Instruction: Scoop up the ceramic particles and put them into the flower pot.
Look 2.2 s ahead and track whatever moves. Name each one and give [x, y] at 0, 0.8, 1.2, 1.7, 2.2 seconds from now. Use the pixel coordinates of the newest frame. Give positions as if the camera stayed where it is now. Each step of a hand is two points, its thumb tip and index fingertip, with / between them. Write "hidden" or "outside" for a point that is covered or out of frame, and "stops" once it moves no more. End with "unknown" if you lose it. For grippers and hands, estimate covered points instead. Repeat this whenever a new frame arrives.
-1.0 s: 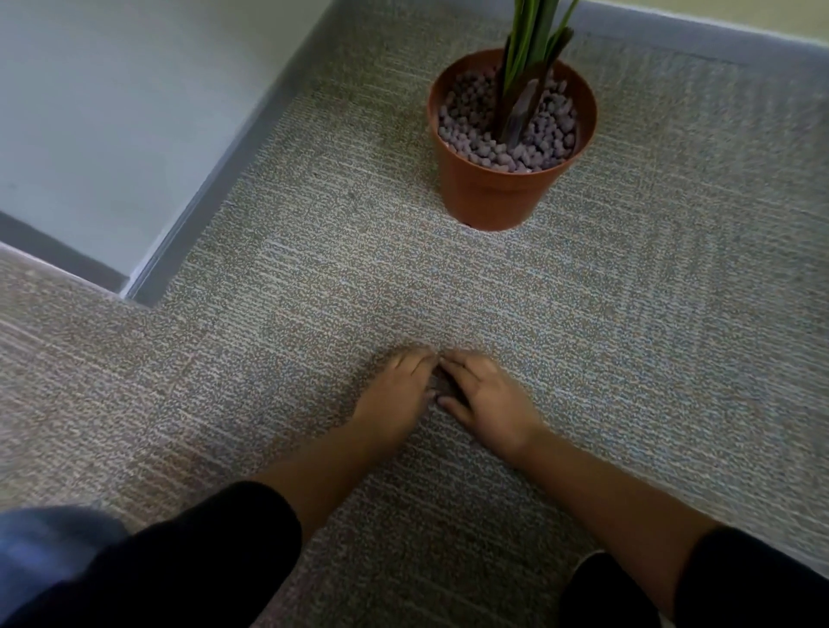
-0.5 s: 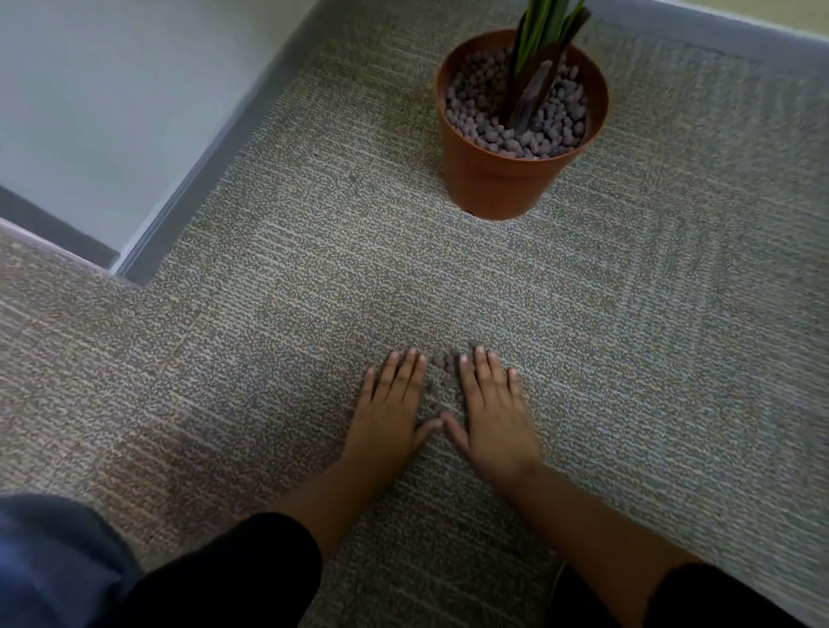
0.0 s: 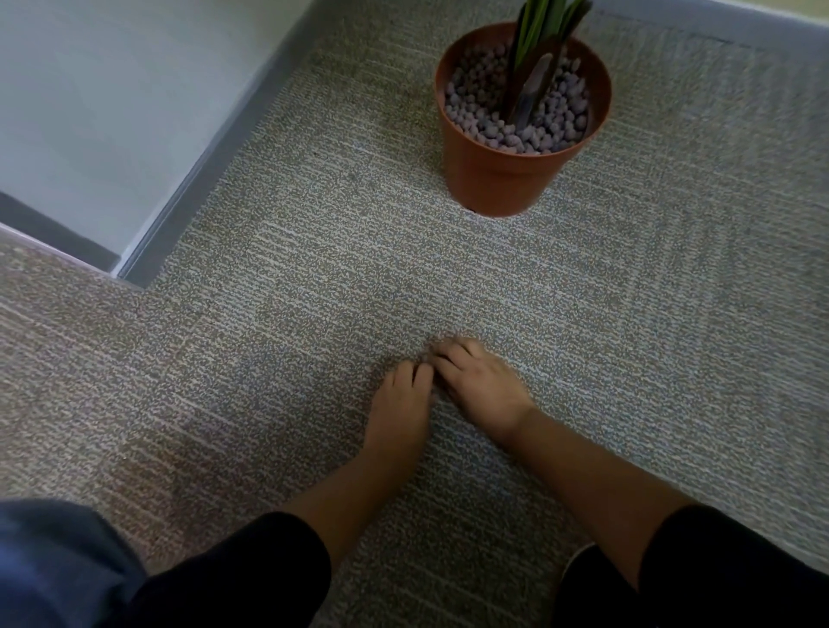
handful of gray-brown ceramic particles: [437, 369] [508, 228] hidden hidden hidden
small cluster of gray-brown ceramic particles: [456, 387] [478, 387] [478, 387] [483, 391] [479, 381]
left hand: [432, 395]/[426, 378] [437, 274]/[446, 269] [483, 114]/[463, 83] [480, 425]/[462, 388] [470, 389]/[466, 375]
right hand: [441, 382]/[432, 365] [497, 210]/[499, 205] [516, 95]/[511, 90] [494, 409]/[478, 370] [478, 392]/[478, 379]

